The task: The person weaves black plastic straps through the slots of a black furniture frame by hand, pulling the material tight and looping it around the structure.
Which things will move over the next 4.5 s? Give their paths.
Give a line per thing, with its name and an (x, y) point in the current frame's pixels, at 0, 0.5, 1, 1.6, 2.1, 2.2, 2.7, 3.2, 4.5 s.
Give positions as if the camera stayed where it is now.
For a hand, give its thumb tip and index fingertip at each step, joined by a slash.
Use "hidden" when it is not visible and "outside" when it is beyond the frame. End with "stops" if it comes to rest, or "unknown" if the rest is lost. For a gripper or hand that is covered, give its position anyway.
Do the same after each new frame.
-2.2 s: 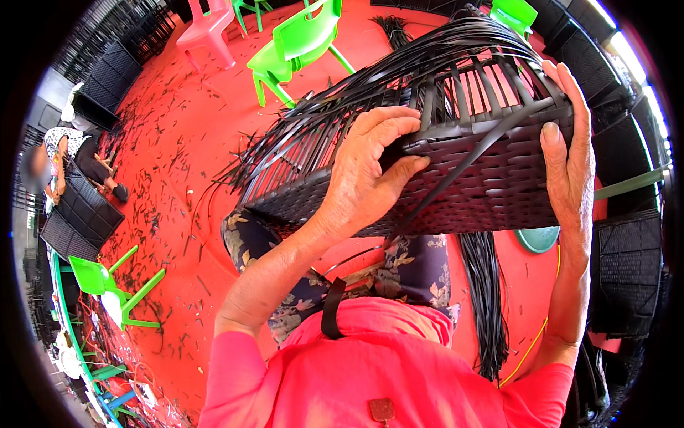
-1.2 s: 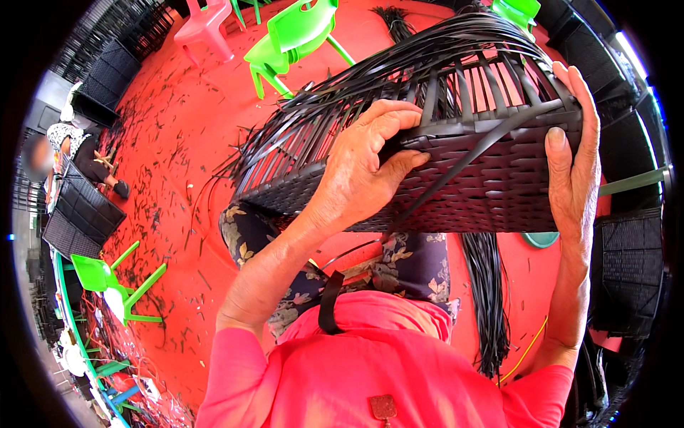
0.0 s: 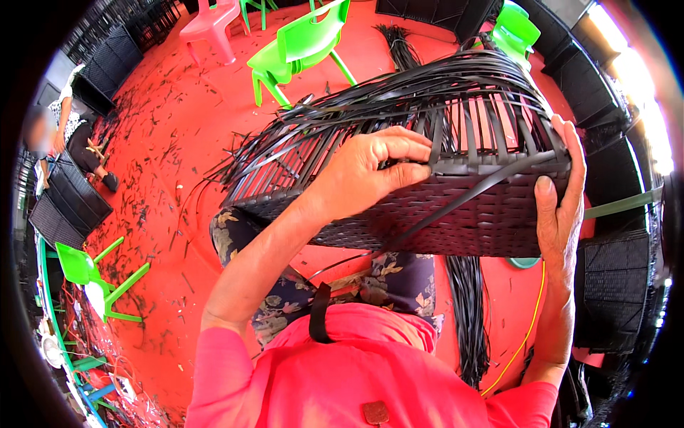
black woven furniture frame: (422, 163) (402, 162) (396, 153) (388, 154) (387, 150) (388, 148) (397, 150) (401, 176) (347, 216)
long black plastic weaving strap: (470, 195) (463, 203) (461, 205) (457, 202) (453, 213) (451, 214) (456, 215) (451, 252) (392, 308)
left hand: (422, 174)/(432, 157) (411, 177)/(423, 163) (412, 181)/(422, 164) (426, 169)/(429, 160) (438, 161)/(433, 173) (436, 158)/(431, 176) (442, 169)/(434, 189) (451, 233)/(450, 229) (364, 245)/(354, 241)
right hand: (546, 167)/(569, 118) (544, 172)/(555, 121) (529, 192)/(575, 138) (526, 199)/(573, 144) (513, 201)/(533, 160) (512, 200)/(524, 163) (515, 200)/(523, 173) (463, 214)/(448, 198) (396, 281)/(411, 273)

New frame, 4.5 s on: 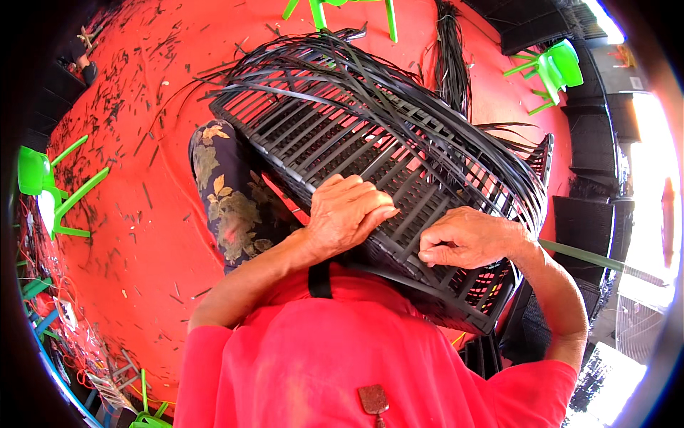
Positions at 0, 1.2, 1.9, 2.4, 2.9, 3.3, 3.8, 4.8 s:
black woven furniture frame: (390, 171) (380, 176) (368, 174) (374, 186) (369, 181) (382, 179) (401, 178) (376, 150)
long black plastic weaving strap: (411, 284) (397, 270) (384, 259) (377, 260) (386, 272) (386, 276) (399, 288) hidden
left hand: (398, 208)/(389, 201) (399, 188)/(388, 191) (387, 166)/(378, 171) (378, 165)/(372, 168) (388, 181)/(373, 186) (372, 196)/(375, 186) (346, 186)/(345, 168) (308, 126)/(300, 124)
right hand: (426, 257)/(437, 253) (428, 256)/(450, 260) (415, 239)/(443, 249) (419, 243)/(442, 253) (408, 252)/(433, 254) (466, 228)/(460, 210) (538, 273)/(542, 252) (446, 215)/(450, 206)

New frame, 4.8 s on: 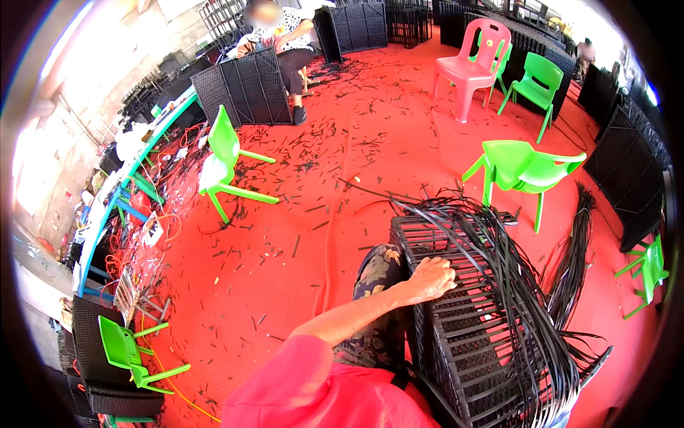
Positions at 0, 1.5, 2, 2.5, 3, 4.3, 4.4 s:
black woven furniture frame: (486, 321) (484, 335) (507, 350) (540, 381) (551, 384) (542, 382) (541, 383)
long black plastic weaving strap: hidden (431, 405) (464, 399) (504, 427) outside outside outside
left hand: (451, 283)/(447, 278) (424, 283)/(415, 282) (442, 297)/(443, 288) (482, 418)/(502, 406) (481, 425)/(515, 409) outside outside
right hand: (509, 392)/(516, 388) outside/(534, 410) (539, 426)/(529, 404) outside outside outside outside

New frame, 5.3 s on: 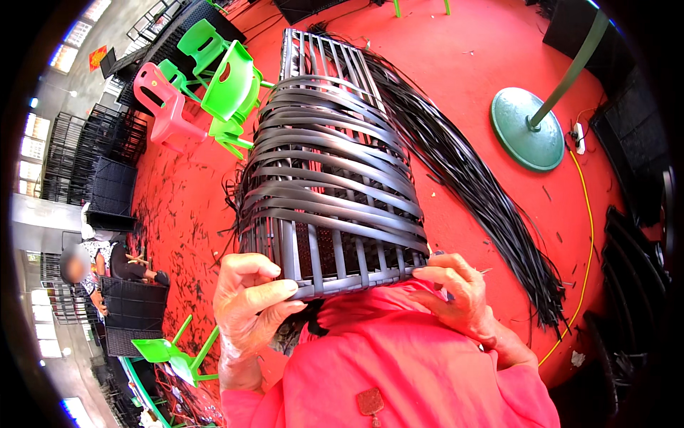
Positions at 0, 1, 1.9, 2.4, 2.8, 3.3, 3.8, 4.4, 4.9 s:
black woven furniture frame: (329, 182) (325, 184) (310, 168) (285, 184) (297, 187) (307, 186) (284, 211) (277, 225) (278, 214)
long black plastic weaving strap: (347, 284) (364, 284) (352, 256) (319, 289) (339, 292) (307, 301) (305, 292) (345, 291) (269, 307)
left hand: (309, 305)/(293, 284) (337, 304)/(338, 280) (304, 280)/(298, 261) (277, 309)/(261, 292) (295, 315)/(279, 295) (295, 315)/(273, 289) (298, 307)/(275, 292) (309, 303)/(303, 289) (143, 320)/(137, 308)
right hand: (410, 293)/(420, 267) (380, 291)/(392, 271) (396, 282)/(413, 247) (384, 284)/(386, 266) (389, 294)/(396, 280) (334, 315)/(326, 289) (330, 306)/(313, 272) (385, 278)/(374, 273) (418, 258)/(411, 236)

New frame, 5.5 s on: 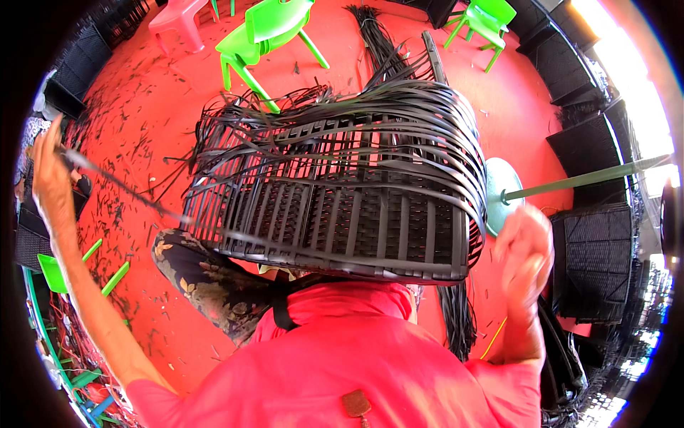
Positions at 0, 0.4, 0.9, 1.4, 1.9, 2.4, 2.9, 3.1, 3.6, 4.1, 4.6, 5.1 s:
black woven furniture frame: (342, 184) (342, 184) (342, 184) (342, 184) (338, 193) (329, 195) (330, 194) (328, 194) (323, 198) stops
long black plastic weaving strap: (214, 229) (441, 95) (467, 91) (537, 70) (464, 124) (461, 127) (421, 227) (417, 235) (388, 242) (362, 250) (374, 222) (368, 238)
left hand: (51, 149)/(56, 115) (411, 199)/(436, 169) (334, 187)/(365, 159) (358, 73)/(415, 45) (393, 260)/(383, 249) (395, 195)/(398, 164) (406, 239)/(405, 232) (407, 247)/(413, 236) (369, 246)/(362, 241) (333, 253)/(331, 251) (361, 275)/(366, 246) (349, 255)/(350, 240)
right hand: (530, 257)/(500, 216) (460, 45)/(373, 61) (552, 40)/(542, 37) (619, 77)/(612, 74) (493, 220)/(492, 213) (451, 256)/(448, 252) (439, 239)/(438, 222) (430, 243)/(434, 223) (419, 229)/(417, 223) (383, 237)/(367, 220) (394, 225)/(389, 213) (396, 234)/(394, 221)

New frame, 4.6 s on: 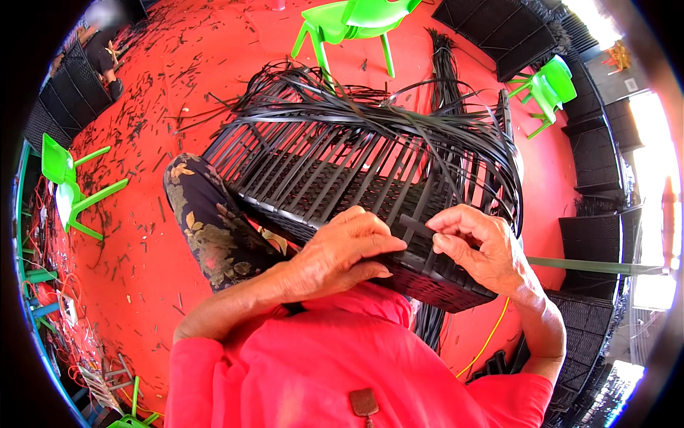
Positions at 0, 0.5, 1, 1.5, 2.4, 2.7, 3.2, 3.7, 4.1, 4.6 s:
black woven furniture frame: (372, 187) (372, 189) (358, 176) (337, 160) (375, 165) (374, 169) (375, 172) (368, 178) (370, 180) (364, 176)
long black plastic weaving strap: (417, 227) (406, 240) (418, 241) (429, 242) (407, 224) (373, 238) (362, 222) (397, 239) (393, 224) (360, 201)
left hand: (383, 273)/(401, 246) (378, 251)/(388, 236) (396, 240)/(396, 236) (413, 256)/(409, 244) (379, 216)/(371, 220) (308, 220)/(302, 230) (292, 178)/(295, 191) (372, 223)/(375, 216) (374, 225)/(385, 215) (342, 195)/(335, 198)
right hand: (437, 235)/(434, 223) (435, 244)/(437, 232) (432, 236)/(437, 234) (445, 246)/(446, 232) (442, 239)/(443, 223) (445, 234)/(441, 219) (395, 195)/(378, 189) (426, 218)/(415, 204) (418, 215)/(412, 205) (389, 194)/(382, 184)

